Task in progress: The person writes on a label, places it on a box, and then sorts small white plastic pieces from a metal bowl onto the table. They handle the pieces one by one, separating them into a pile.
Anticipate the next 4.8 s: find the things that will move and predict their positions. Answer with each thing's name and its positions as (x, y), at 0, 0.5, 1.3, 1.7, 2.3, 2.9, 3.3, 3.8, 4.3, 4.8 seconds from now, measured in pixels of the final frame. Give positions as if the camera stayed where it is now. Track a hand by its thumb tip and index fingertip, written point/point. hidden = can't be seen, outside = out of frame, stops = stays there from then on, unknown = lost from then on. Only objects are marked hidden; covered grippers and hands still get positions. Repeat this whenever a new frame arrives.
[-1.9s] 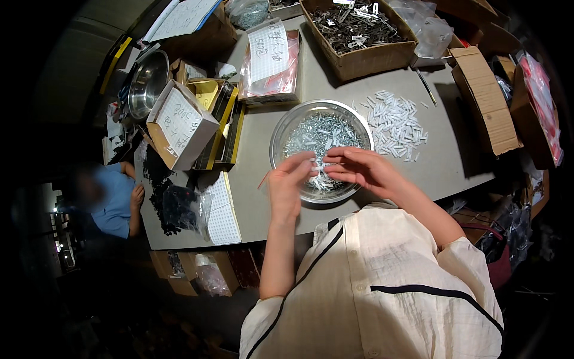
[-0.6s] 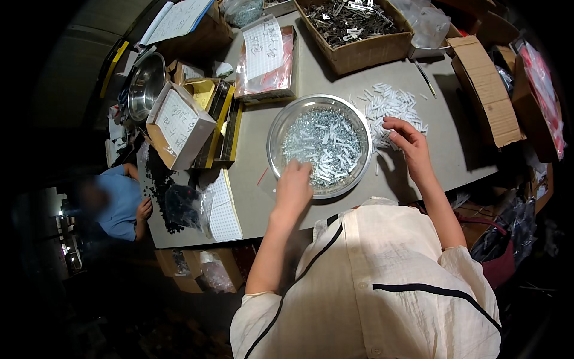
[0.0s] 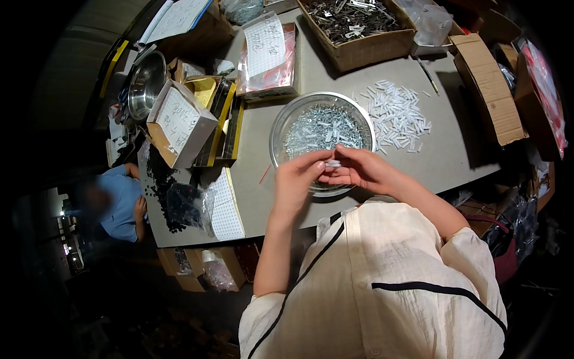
handful of white plastic wall plugs: (333, 164) (400, 129) hidden hidden hidden hidden hidden hidden hidden hidden
left hand: (318, 163)/(324, 152) (319, 180)/(303, 166) (306, 183)/(309, 177) (303, 181)/(305, 175) (328, 176)/(327, 168) (347, 167)/(346, 151) (339, 160)/(340, 155) (336, 154)/(331, 144) (325, 174)/(333, 161) (303, 155)/(303, 145)
right hand: (341, 145)/(324, 158) (405, 113)/(389, 114) (407, 122)/(405, 108) (381, 145)/(375, 134) (357, 168)/(351, 160) (401, 121)/(389, 118) (390, 134)/(382, 127) (352, 146)/(343, 149) (395, 126)/(388, 121) (379, 134)/(368, 129)

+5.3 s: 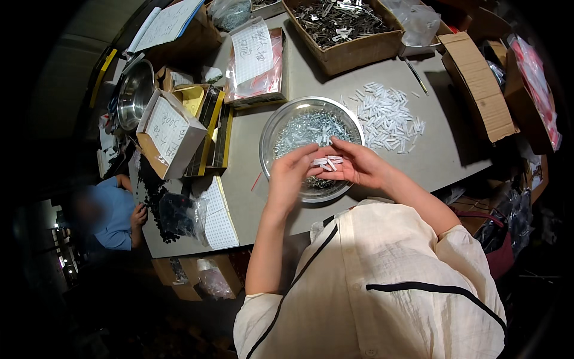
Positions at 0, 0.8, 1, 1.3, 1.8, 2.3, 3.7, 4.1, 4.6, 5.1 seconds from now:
handful of white plastic wall plugs: hidden hidden (304, 166) (299, 164) hidden hidden hidden (323, 175) (305, 181) (295, 185)
left hand: (309, 156)/(317, 146) (322, 175)/(326, 167) (312, 165)/(315, 159) (299, 165)/(306, 158) (313, 152)/(323, 164) (342, 174)/(335, 173) (337, 171)/(332, 173) (321, 160)/(329, 165) (302, 163)/(308, 172) (289, 167)/(298, 172)
right hand: (334, 137)/(316, 153) (383, 126)/(378, 113) (355, 153)/(347, 143) (345, 166)/(334, 160) (342, 154)/(336, 148) (345, 163)/(338, 157) (355, 148)/(345, 140) (339, 162)/(332, 156) (357, 175)/(353, 170) (367, 175)/(351, 170)

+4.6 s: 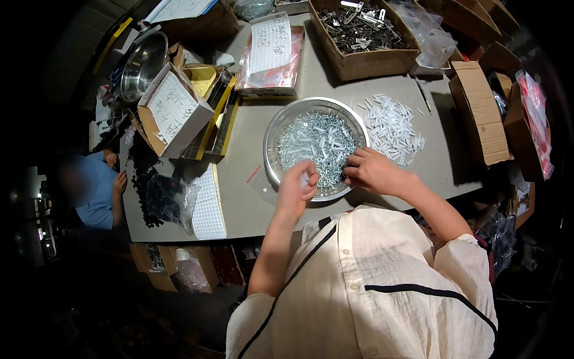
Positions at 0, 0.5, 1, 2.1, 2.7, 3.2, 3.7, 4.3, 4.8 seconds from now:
left hand: (305, 161)/(310, 171) (291, 163)/(299, 169) (359, 130)/(379, 136) (335, 148)/(335, 134) (316, 133)/(318, 127) (317, 139)/(319, 131) (309, 136)/(314, 128) (336, 143)/(341, 132) (332, 146)/(347, 137)
right hand: (356, 180)/(352, 175) (366, 181)/(352, 174) (405, 146)/(401, 136) (374, 148)/(377, 131) (357, 135)/(351, 122) (386, 137)/(380, 120) (342, 130)/(336, 126) (354, 123)/(336, 132) (356, 127)/(336, 134)

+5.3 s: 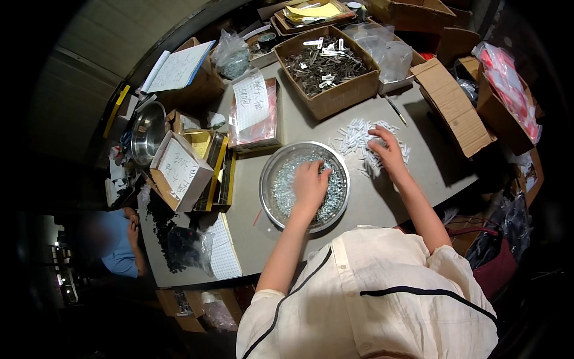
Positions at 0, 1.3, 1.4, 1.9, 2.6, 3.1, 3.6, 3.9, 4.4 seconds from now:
handful of white plastic wall plugs: hidden hidden hidden hidden (296, 204) (291, 201) (286, 199) (283, 198) (284, 205)
left hand: (325, 172)/(321, 166) (284, 176)/(295, 185) (299, 184)/(302, 191) (315, 196)/(310, 191) (289, 186)/(298, 200) (301, 196)/(295, 195) (297, 198)/(294, 193) (281, 191)/(286, 196) (271, 184)/(290, 194)
right hand: (370, 143)/(370, 133) (331, 193)/(324, 188) (328, 186)/(325, 181) (348, 171)/(348, 168) (314, 191)/(309, 187) (319, 189)/(318, 185) (320, 175)/(319, 171) (313, 186)/(310, 182) (302, 187)/(303, 183)

